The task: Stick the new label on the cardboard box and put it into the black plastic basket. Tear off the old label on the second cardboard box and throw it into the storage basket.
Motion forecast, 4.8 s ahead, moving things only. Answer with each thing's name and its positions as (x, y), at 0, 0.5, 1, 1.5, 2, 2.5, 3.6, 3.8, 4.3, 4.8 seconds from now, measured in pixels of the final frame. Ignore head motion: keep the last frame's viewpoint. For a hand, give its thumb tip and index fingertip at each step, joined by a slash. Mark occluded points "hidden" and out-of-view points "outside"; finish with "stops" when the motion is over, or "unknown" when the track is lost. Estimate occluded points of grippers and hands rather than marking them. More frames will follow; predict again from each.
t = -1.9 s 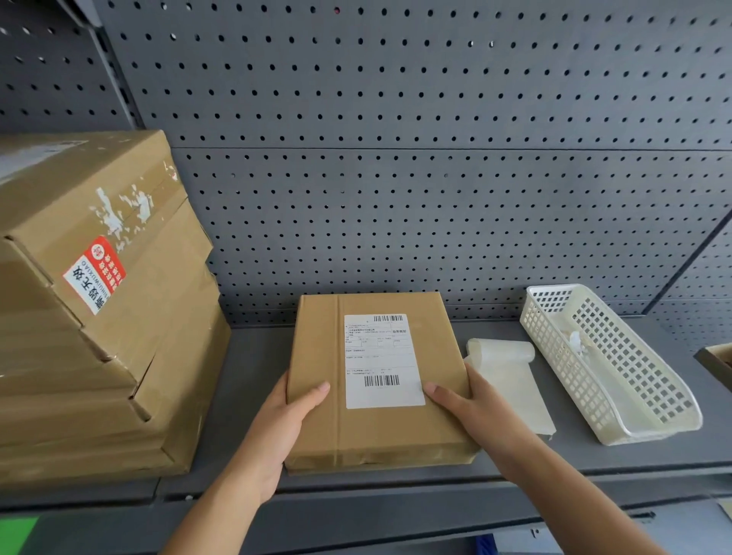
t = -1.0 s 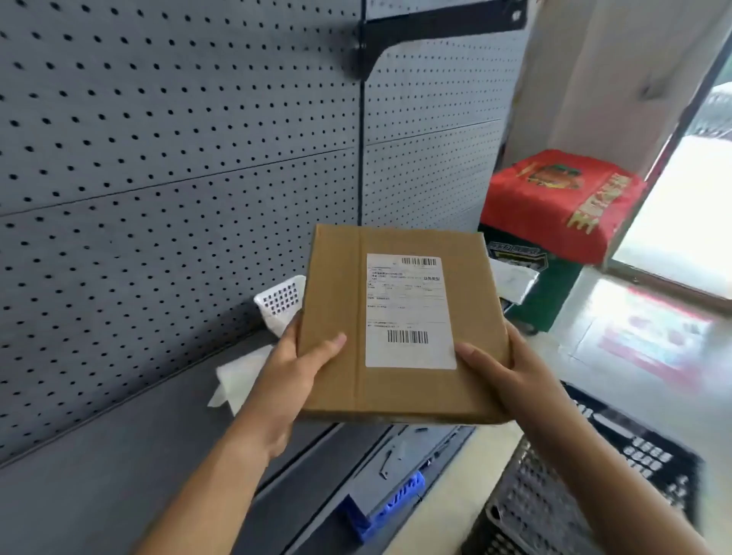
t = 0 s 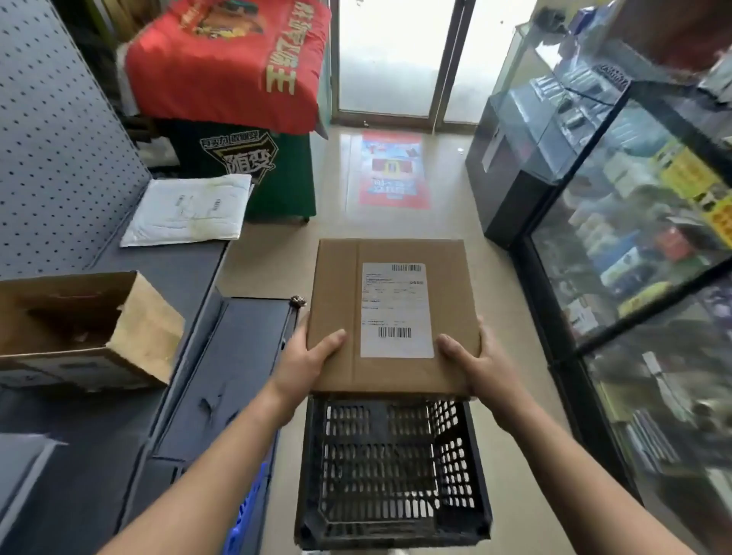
cardboard box with intact white label: (392, 317) (390, 350) (386, 376) (383, 383) (385, 384) (385, 384) hidden hidden hidden hidden
left hand: (344, 330)/(334, 312) (361, 361)/(346, 347) (359, 386)/(347, 376) (357, 397)/(338, 385) (368, 363)/(358, 351) (320, 297)/(308, 285) unknown
right hand: (437, 338)/(453, 314) (418, 370)/(430, 354) (412, 391)/(422, 379) (409, 397)/(417, 385) (407, 368)/(412, 360) (392, 297)/(392, 284) unknown

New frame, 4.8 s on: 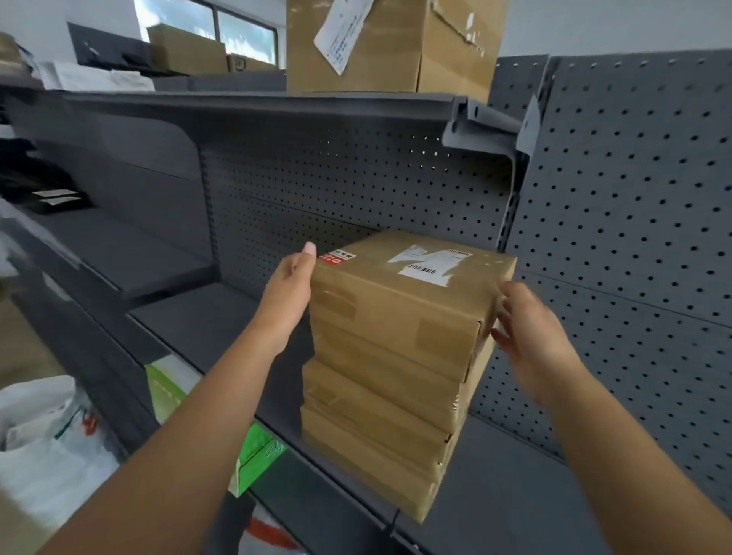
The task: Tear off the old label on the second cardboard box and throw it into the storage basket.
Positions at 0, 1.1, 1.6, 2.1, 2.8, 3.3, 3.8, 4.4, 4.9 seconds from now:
cardboard box with red sticker and torn label: (409, 292) (643, 392) (721, 514) outside outside stops
small torn label scrap: (453, 256) (681, 324) outside (657, 494) (644, 500) stops
large torn label piece with barcode: (426, 272) (693, 377) outside outside outside stops
left hand: (315, 240)/(322, 268) (535, 331)/(542, 323) (610, 475)/(610, 449) (555, 525)/(543, 499) (587, 489)/(589, 463) (605, 477)/(608, 465) (607, 485)/(604, 470) stops
right hand: (497, 279)/(485, 280) outside outside outside outside (695, 520)/(667, 495) (658, 491)/(638, 482) (672, 498)/(654, 494) (668, 500)/(656, 498)

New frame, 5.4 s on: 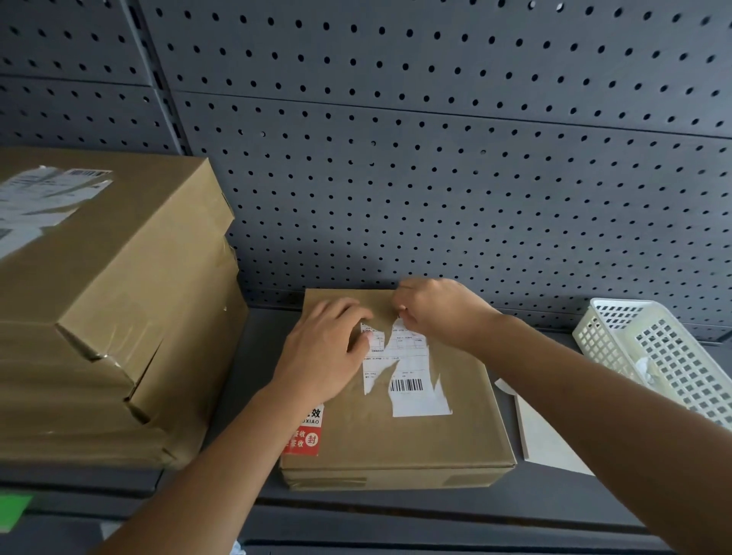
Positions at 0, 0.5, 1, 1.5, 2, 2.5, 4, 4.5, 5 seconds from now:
small torn label scrap: (403, 324) (413, 317) (420, 330) (442, 343) (447, 311) (442, 329) hidden hidden (658, 374)
left hand: (368, 330)/(371, 312) (369, 331)/(370, 315) (371, 329)/(373, 316) (371, 329)/(374, 316) (369, 330)/(374, 315) (372, 332)/(373, 319) (385, 339)/(395, 328) (361, 327)/(369, 307) (354, 328)/(361, 313)
right hand: (405, 303)/(402, 305) (408, 316)/(400, 310) (438, 322)/(427, 328) (457, 326)/(448, 332) (468, 306)/(445, 303) (442, 330)/(434, 325) (670, 376)/(669, 393) (673, 355)/(657, 362) (445, 318)/(428, 318)

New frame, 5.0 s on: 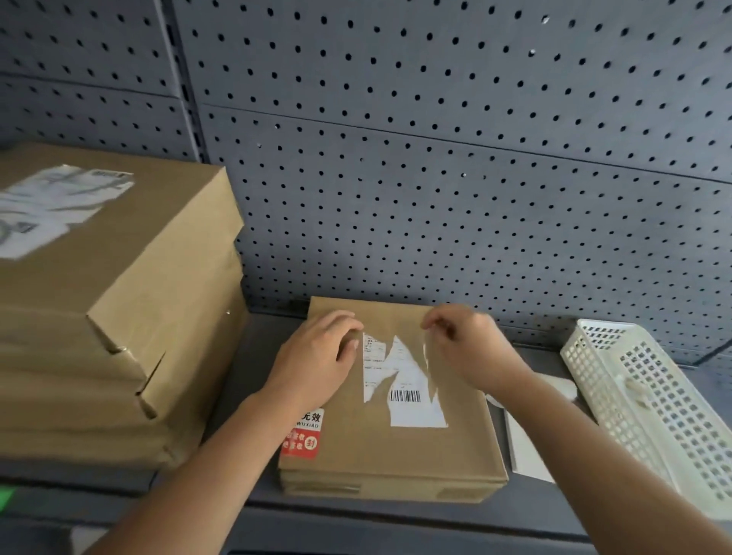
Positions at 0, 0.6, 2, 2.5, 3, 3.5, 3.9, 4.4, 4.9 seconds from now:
right hand: (441, 330)/(426, 330) (412, 335)/(401, 343) (411, 338)/(400, 345) (404, 329)/(399, 332) (412, 333)/(408, 335) (415, 349)/(409, 352) (407, 352)/(401, 355) (421, 348)/(418, 356) (427, 351)/(425, 358)

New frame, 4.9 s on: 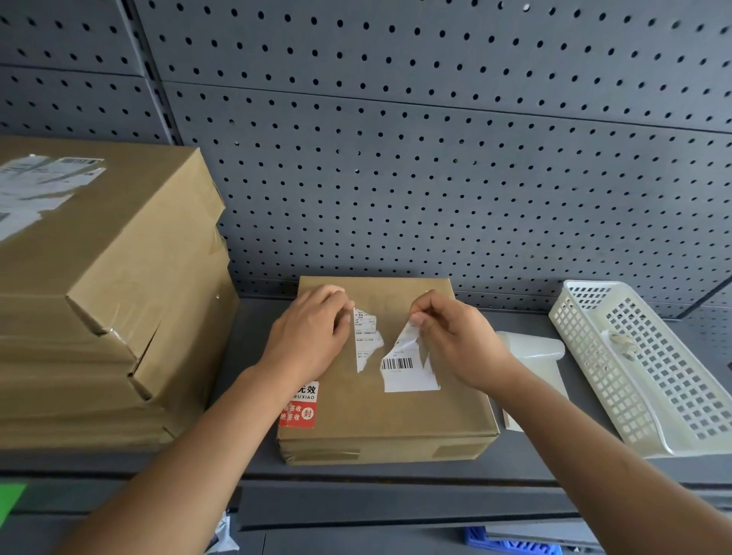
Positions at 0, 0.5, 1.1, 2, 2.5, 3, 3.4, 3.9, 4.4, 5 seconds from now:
large torn label piece with barcode: (405, 364) (406, 364) (405, 367) (406, 369) (413, 373) (425, 376) (421, 367) (400, 375) (400, 353) (524, 302)
left hand: (346, 312)/(349, 306) (346, 312)/(347, 311) (357, 316)/(347, 314) (366, 322)/(371, 316) stops
right hand: (417, 318)/(415, 325) (420, 315)/(417, 323) (406, 348)/(405, 343) (408, 353)/(405, 356) (412, 354)/(414, 361) (423, 347)/(423, 355) (426, 337)/(418, 343) (402, 401)/(375, 366) (405, 344)/(418, 361) (525, 301)/(516, 301)

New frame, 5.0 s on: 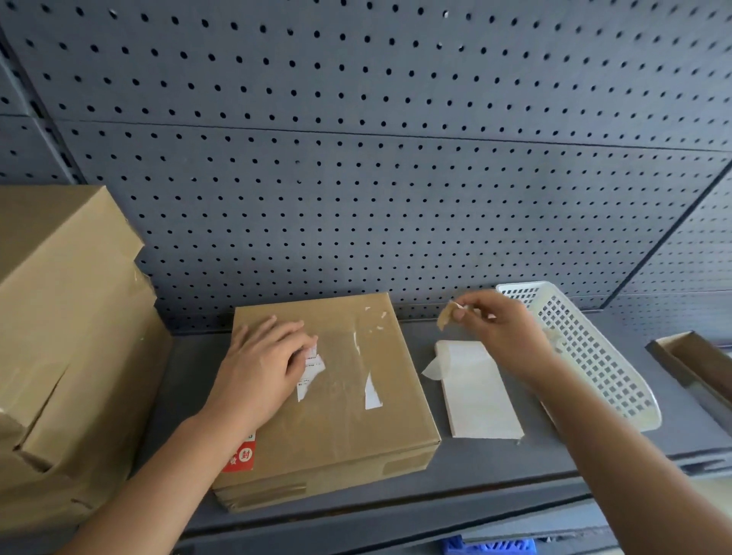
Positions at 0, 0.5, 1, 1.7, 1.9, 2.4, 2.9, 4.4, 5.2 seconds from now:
large torn label piece with barcode: (450, 314) (554, 341) (541, 341) (539, 344) stops
left hand: (306, 348)/(312, 346) (304, 351)/(317, 343) (302, 353)/(320, 340) (299, 344)/(313, 331) (293, 346)/(308, 332) (295, 344)/(307, 335) stops
right hand: (456, 311)/(446, 313) (563, 341)/(555, 340) (557, 351)/(549, 359) (548, 310)/(527, 304) (461, 306)/(447, 305) (386, 369)/(372, 376) (386, 373)/(376, 381) stops

